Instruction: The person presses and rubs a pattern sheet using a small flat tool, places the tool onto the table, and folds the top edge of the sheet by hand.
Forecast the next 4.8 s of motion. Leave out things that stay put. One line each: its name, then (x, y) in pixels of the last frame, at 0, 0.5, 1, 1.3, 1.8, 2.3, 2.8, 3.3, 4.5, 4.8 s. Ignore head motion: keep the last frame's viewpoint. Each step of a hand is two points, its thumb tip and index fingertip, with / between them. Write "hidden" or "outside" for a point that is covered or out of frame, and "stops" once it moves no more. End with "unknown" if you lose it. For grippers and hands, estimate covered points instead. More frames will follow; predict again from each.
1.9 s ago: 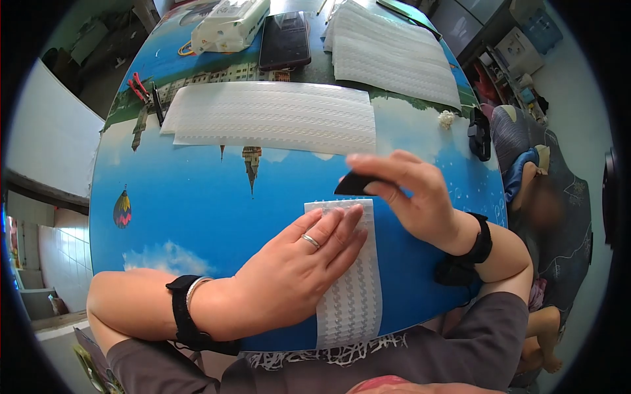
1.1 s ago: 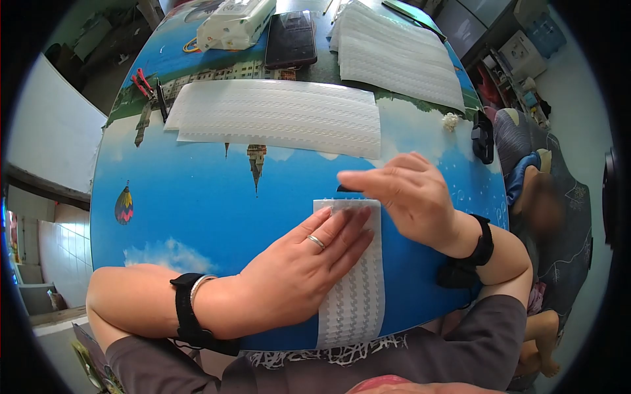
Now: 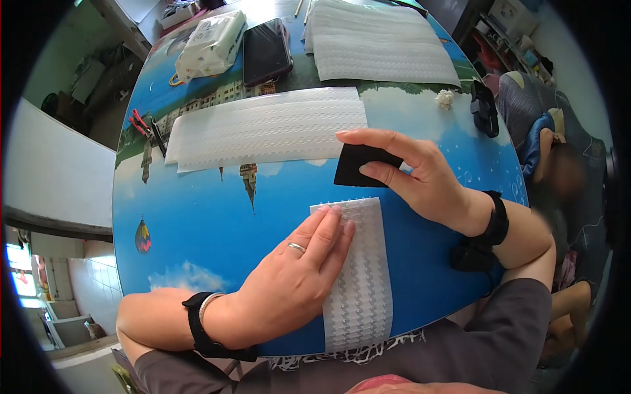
flat black scraper card: (361, 164) (360, 170) (339, 191) (349, 183) (451, 234) (428, 285) (426, 285) (432, 274) (328, 207) (336, 197)
left hand: (320, 278)/(346, 227) (319, 274)/(346, 225) (326, 272)/(342, 225) (325, 278)/(344, 226) (336, 265)/(363, 214) (338, 275)/(366, 226) (338, 281)/(366, 232) (337, 287)/(365, 232) stops
right hand: (364, 169)/(339, 134) (360, 176)/(335, 146) (359, 192)/(322, 186) (363, 185)/(330, 166) (455, 255)/(442, 241) (431, 296)/(418, 285) (430, 292)/(416, 281) (433, 287)/(418, 277) (354, 202)/(310, 189) (351, 194)/(313, 176)

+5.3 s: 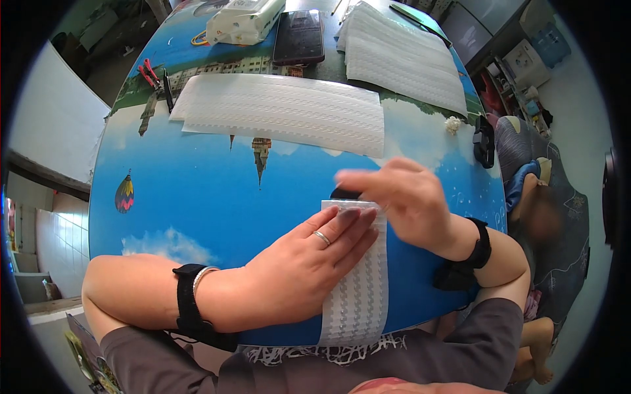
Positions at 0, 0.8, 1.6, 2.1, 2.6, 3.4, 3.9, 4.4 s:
flat black scraper card: (346, 194) (349, 199) (367, 181) (351, 188) (380, 154) (382, 159) (384, 160) (442, 266)
left hand: (328, 277)/(371, 231) (325, 275)/(365, 228) (323, 270)/(363, 227) (325, 272)/(371, 226) (322, 272)/(368, 226) (327, 271)/(368, 214) (328, 273)/(366, 215) (330, 252)/(368, 207)
right hand: (366, 195)/(335, 177) (368, 199)/(343, 187) (375, 181)/(355, 151) (366, 189)/(337, 167) (379, 156)/(372, 114) (377, 160)/(364, 131) (380, 160)/(366, 134) (443, 279)/(429, 270)

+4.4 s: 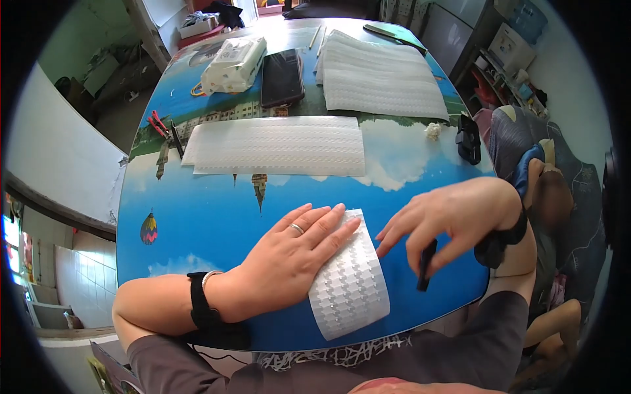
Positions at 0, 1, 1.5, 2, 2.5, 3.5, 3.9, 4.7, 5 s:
flat black scraper card: (426, 264) (403, 289) (403, 287) (402, 287) (405, 285) (333, 203) (326, 210) (330, 204) (320, 215)
left hand: (325, 263)/(353, 221) (325, 276)/(353, 234) (326, 278)/(350, 237) (324, 277)/(349, 238) (326, 280)/(352, 235) stops
right hand: (429, 275)/(414, 269) (404, 296)/(389, 290) (405, 295)/(391, 289) (405, 294)/(394, 287) (407, 294)/(395, 286) (348, 212)/(313, 193) (348, 215)/(311, 199) (339, 207)/(313, 188) (342, 215)/(307, 206)

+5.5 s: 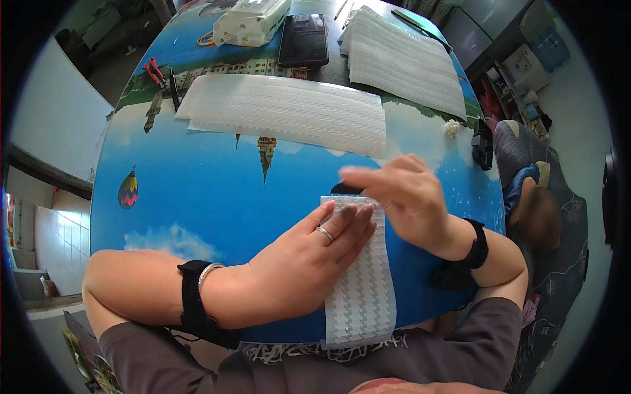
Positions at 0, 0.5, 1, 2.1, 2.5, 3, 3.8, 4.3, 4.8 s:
flat black scraper card: (348, 189) (353, 193) (369, 178) (344, 191) (403, 146) (437, 277) (408, 287) (410, 285) (413, 283)
left hand: (331, 270)/(368, 225) (327, 267)/(363, 223) (326, 265)/(361, 222) (333, 269)/(367, 222) (329, 268)/(366, 216) (339, 263)/(369, 209) (338, 265)/(375, 221) stops
right hand: (362, 195)/(336, 171) (371, 194)/(344, 179) (373, 181)/(358, 149) (362, 192)/(335, 175) (398, 154)/(393, 125) (442, 281)/(431, 272) (410, 292)/(405, 272) (411, 292)/(406, 272) (416, 288)/(408, 272)

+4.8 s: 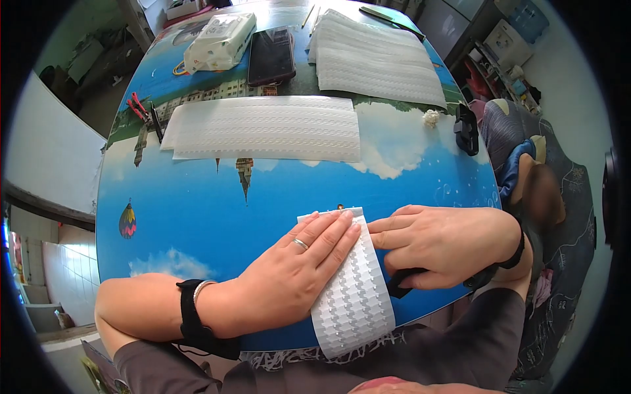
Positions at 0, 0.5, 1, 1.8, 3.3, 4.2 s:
flat black scraper card: (401, 282) (351, 183) (325, 202) (321, 201) (329, 190) (326, 196)
right hand: (404, 287)/(395, 271) (355, 190)/(339, 168) (341, 204)/(305, 184) (342, 205)/(306, 189) (344, 201)/(313, 187) (346, 196)/(317, 183)

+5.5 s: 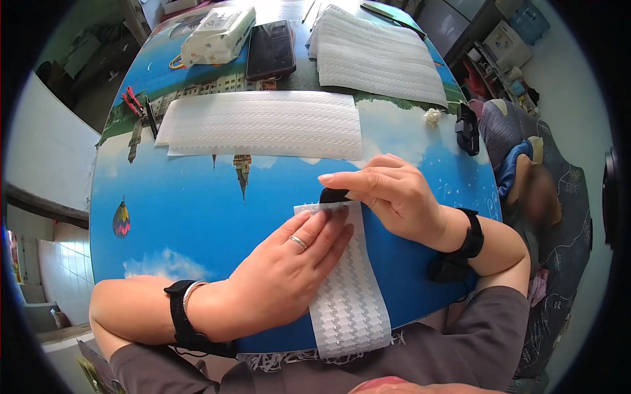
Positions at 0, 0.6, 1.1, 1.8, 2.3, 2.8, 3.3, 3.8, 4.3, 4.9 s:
flat black scraper card: (335, 195) (338, 193) (331, 194) (361, 152) (357, 155) (413, 220) (389, 295) (382, 292) (382, 293) (403, 288)
white patterned sheet: (344, 280) (345, 280) (350, 280) (344, 279) (340, 286) (340, 287) (333, 286) (333, 287) (346, 305) (353, 288)
left hand: (310, 270)/(343, 227) (310, 271)/(345, 226) (318, 270)/(353, 229) (315, 281)/(350, 229) (313, 282)/(350, 223) (315, 271)/(346, 223) (329, 274)/(352, 219) (321, 276)/(354, 220) (331, 285)/(369, 228) (326, 279)/(359, 233)
right hand: (349, 195)/(322, 178) (349, 194)/(322, 177) (344, 204)/(311, 187) (358, 156)/(345, 119) (355, 156)/(344, 126) (409, 234)/(394, 214) (390, 301)/(373, 288) (384, 295)/(365, 280) (385, 293)/(369, 278) (408, 288)/(401, 272)

